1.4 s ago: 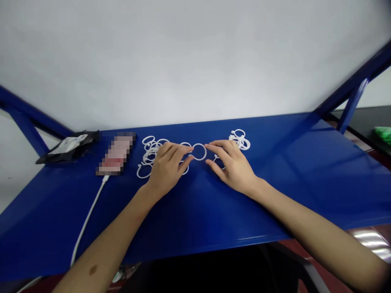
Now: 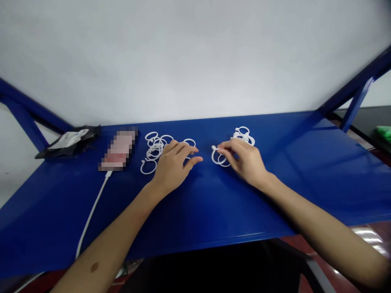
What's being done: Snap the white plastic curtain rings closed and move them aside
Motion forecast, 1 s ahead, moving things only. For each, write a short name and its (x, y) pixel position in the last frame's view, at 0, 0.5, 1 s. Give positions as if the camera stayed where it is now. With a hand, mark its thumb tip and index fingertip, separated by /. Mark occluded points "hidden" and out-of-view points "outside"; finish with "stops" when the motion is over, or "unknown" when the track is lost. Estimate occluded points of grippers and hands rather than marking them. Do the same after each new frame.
white plastic curtain ring: (219, 156) (241, 136) (239, 137)
left hand: (200, 157)/(197, 153) (187, 154)/(188, 151) (186, 152)/(187, 153)
right hand: (220, 150)/(219, 150) (246, 128)/(242, 129) (243, 128)/(240, 129)

